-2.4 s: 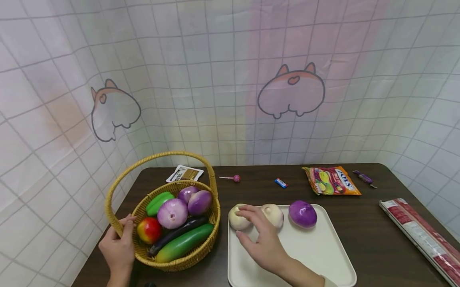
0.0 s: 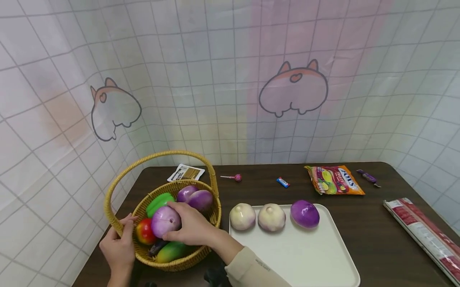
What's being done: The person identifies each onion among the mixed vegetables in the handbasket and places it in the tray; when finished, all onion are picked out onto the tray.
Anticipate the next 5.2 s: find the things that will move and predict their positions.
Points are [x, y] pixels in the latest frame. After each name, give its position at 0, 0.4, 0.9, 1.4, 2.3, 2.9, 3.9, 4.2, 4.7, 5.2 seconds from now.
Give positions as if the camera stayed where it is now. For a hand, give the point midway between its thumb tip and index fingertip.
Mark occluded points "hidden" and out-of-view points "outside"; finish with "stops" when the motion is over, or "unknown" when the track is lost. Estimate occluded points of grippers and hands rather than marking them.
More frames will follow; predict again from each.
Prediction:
purple onion: [166, 222] [164, 229] [161, 232] [162, 232] [183, 223] [205, 223] [246, 240] [250, 245] [254, 247] [251, 250]
right hand: [167, 215] [165, 221] [164, 224] [166, 226] [183, 219] [204, 220] [244, 232] [248, 237] [252, 239] [250, 244]

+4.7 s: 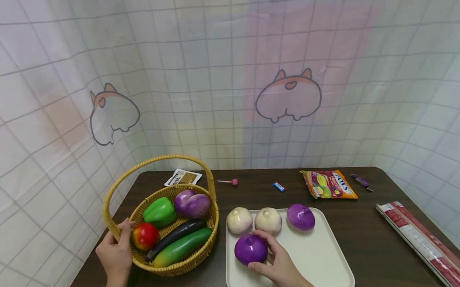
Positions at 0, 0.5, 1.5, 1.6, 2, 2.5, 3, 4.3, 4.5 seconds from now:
purple onion: [251, 250] [247, 253] [246, 253] [245, 253] [243, 255] [245, 257] [245, 257] [243, 252] [243, 252]
right hand: [249, 242] [247, 247] [246, 248] [246, 247] [247, 246] [246, 248] [245, 250] [246, 226] [237, 223]

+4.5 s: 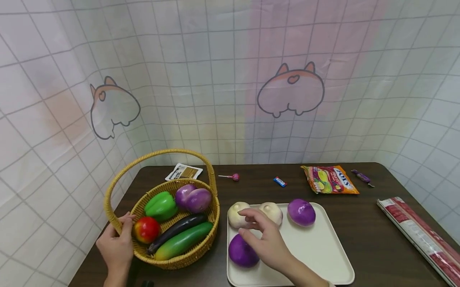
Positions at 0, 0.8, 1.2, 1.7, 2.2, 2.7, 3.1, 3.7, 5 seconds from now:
white and purple onion: [199, 200] [199, 200] [193, 201] [190, 200] [186, 202] [185, 204] [183, 205] [182, 208] [206, 220]
right hand: [238, 218] [197, 206] [192, 196] [187, 195] [182, 198] [181, 201] [182, 199] [179, 203] [203, 215]

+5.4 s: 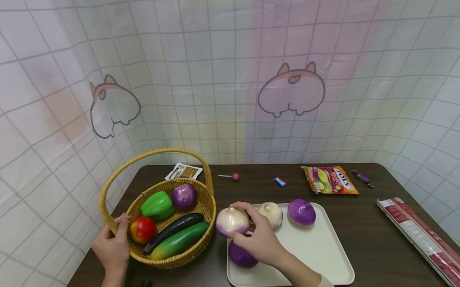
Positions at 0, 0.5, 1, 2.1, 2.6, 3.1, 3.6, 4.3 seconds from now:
white and purple onion: [232, 222] [257, 223] [279, 230] [280, 243] [277, 247] [276, 247] [277, 246] [280, 249]
right hand: [231, 217] [255, 218] [276, 224] [274, 236] [271, 241] [270, 241] [274, 235] [284, 219]

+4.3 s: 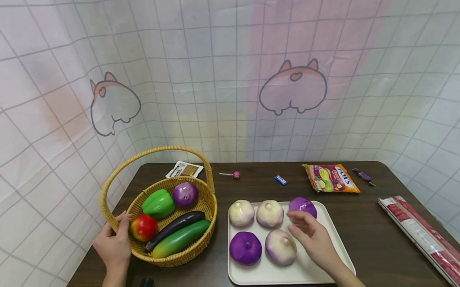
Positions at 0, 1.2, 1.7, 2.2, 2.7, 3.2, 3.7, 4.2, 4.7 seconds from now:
right hand: [285, 217] [195, 213] [186, 205] [183, 193] [181, 189] [181, 192] [181, 194] [180, 195] [180, 189]

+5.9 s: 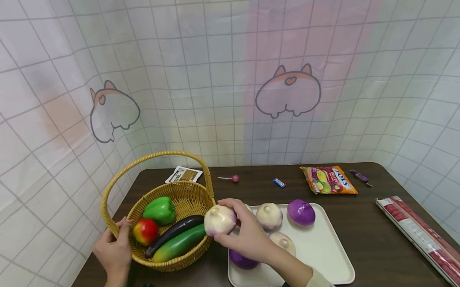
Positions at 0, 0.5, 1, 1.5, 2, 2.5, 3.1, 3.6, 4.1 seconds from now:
white and purple onion: [220, 221] [254, 218] [278, 219] [296, 223] [320, 223] [323, 237] [317, 247] [314, 247] [313, 246]
right hand: [216, 216] [250, 214] [274, 212] [292, 215] [316, 215] [316, 229] [310, 240] [308, 239] [313, 232]

